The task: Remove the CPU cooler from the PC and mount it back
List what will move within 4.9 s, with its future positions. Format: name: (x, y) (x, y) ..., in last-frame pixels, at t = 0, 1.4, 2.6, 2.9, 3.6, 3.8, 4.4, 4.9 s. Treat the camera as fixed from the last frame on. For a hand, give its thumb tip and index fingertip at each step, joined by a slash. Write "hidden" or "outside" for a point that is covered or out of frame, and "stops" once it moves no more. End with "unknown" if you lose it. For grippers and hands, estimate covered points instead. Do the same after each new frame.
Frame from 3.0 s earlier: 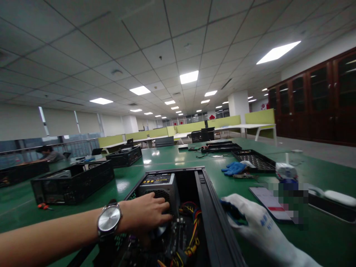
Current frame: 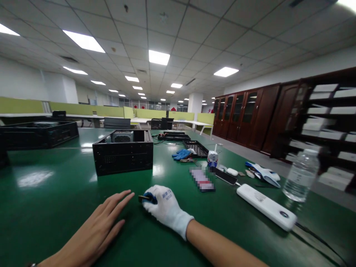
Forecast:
small square CPU chip: (145, 198) (139, 200) (142, 205) (139, 200) stops
left hand: (123, 219)/(132, 196) (123, 221)/(134, 202) (121, 222)/(138, 199) (122, 220)/(136, 199) (121, 222)/(135, 205) (121, 222)/(135, 197) stops
right hand: (142, 204)/(143, 198) (142, 202)/(143, 199) (138, 212)/(140, 204) (142, 202)/(142, 201) (141, 202)/(143, 201) (141, 205)/(142, 203) (140, 207)/(142, 204) (141, 204)/(143, 201)

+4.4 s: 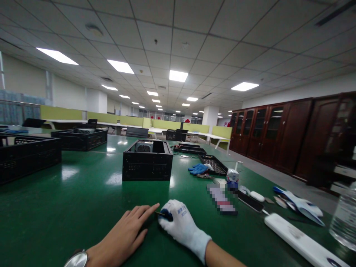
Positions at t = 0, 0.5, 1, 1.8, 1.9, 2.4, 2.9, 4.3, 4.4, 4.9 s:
left hand: (144, 229)/(158, 206) (144, 228)/(155, 207) (145, 229)/(156, 215) (142, 229)/(156, 207) (142, 230)/(159, 210) (143, 228)/(156, 215) (143, 229)/(158, 213) (140, 230)/(160, 212) (141, 230)/(157, 214) (141, 229)/(159, 211)

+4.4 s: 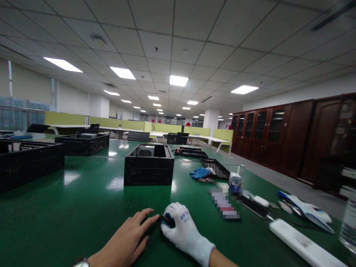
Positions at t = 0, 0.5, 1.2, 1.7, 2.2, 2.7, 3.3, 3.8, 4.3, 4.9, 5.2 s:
open black PC case: (149, 165) (149, 165) (150, 164) (145, 191) (148, 229) (142, 226) stops
round black CPU cooler fan: hidden hidden hidden hidden hidden (127, 234) (62, 198) (21, 227) (37, 230) (98, 236) (125, 229)
small square CPU chip: (164, 218) (164, 222) (170, 215) (193, 193) hidden hidden hidden hidden hidden (174, 171) (217, 192)
left hand: (143, 237)/(159, 220) (143, 235)/(161, 217) (157, 161)/(155, 156) (155, 181)/(150, 186) (126, 258)/(133, 244) (117, 246)/(150, 223) (23, 241)/(92, 150) outside/(75, 167) outside/(89, 174) outside/(132, 205) (111, 230)/(144, 211)
right hand: (165, 222)/(165, 218) (165, 226)/(164, 219) (169, 225)/(171, 218) (192, 195)/(193, 193) (192, 199)/(192, 199) (199, 183)/(200, 184) (123, 238)/(121, 226) (117, 251)/(114, 245) (106, 257)/(100, 254) (176, 171)/(171, 172) (217, 187)/(214, 185)

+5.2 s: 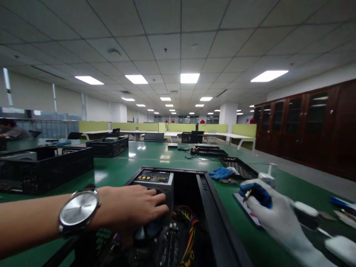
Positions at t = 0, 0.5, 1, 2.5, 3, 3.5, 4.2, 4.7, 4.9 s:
open black PC case: (170, 226) (170, 226) (170, 226) (170, 226) (170, 226) (168, 187) (168, 164) stops
round black CPU cooler fan: (147, 230) (147, 234) (147, 234) (148, 238) (146, 229) (146, 229) hidden hidden hidden
small square CPU chip: (247, 196) (234, 242) hidden hidden (223, 238) (223, 237) (217, 228) (174, 218) (158, 220)
left hand: (134, 230)/(164, 213) (145, 236)/(166, 221) (149, 232)/(160, 224) (150, 239)/(169, 218) unknown
right hand: (246, 190)/(242, 188) (242, 239)/(227, 232) (229, 244)/(215, 237) (227, 250)/(214, 244) (231, 248)/(216, 234) (228, 234)/(218, 227) (223, 226)/(215, 215) (180, 215)/(176, 207) (165, 221)/(162, 215)

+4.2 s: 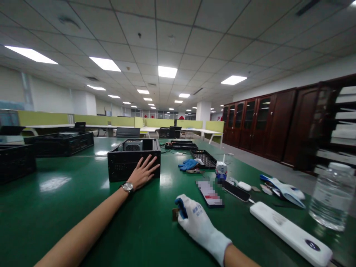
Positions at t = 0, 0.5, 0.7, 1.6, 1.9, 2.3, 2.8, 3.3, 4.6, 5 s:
small square CPU chip: (176, 214) (134, 213) (115, 218) (117, 215) (124, 216) (127, 210) (129, 213) (126, 212) (129, 215) (123, 210)
left hand: (153, 174)/(161, 165) (120, 213)/(129, 194) (117, 218)/(121, 215) (113, 220)/(116, 213) (111, 226)/(125, 205) (108, 223)/(124, 208) (109, 226)/(124, 211) (108, 224)/(121, 199) (106, 226)/(124, 215) (105, 222)/(115, 219)
right hand: (181, 211)/(176, 202) (141, 208)/(137, 201) (124, 218)/(121, 212) (124, 217)/(122, 216) (126, 219)/(122, 212) (129, 211)/(128, 206) (129, 216)/(128, 212) (124, 215)/(120, 213) (125, 222)/(123, 220) (127, 211)/(126, 210)

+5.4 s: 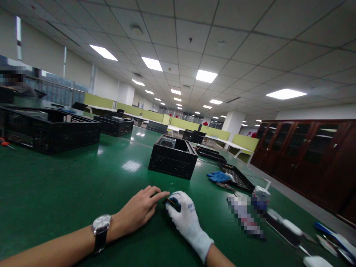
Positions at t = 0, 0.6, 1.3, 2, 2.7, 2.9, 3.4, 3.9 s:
left hand: (153, 205)/(170, 194) (152, 208)/(163, 207) (150, 209)/(170, 201) (150, 210)/(171, 197) (151, 207)/(169, 193) (150, 210)/(171, 201) (151, 206)/(162, 205) (158, 184)/(168, 179)

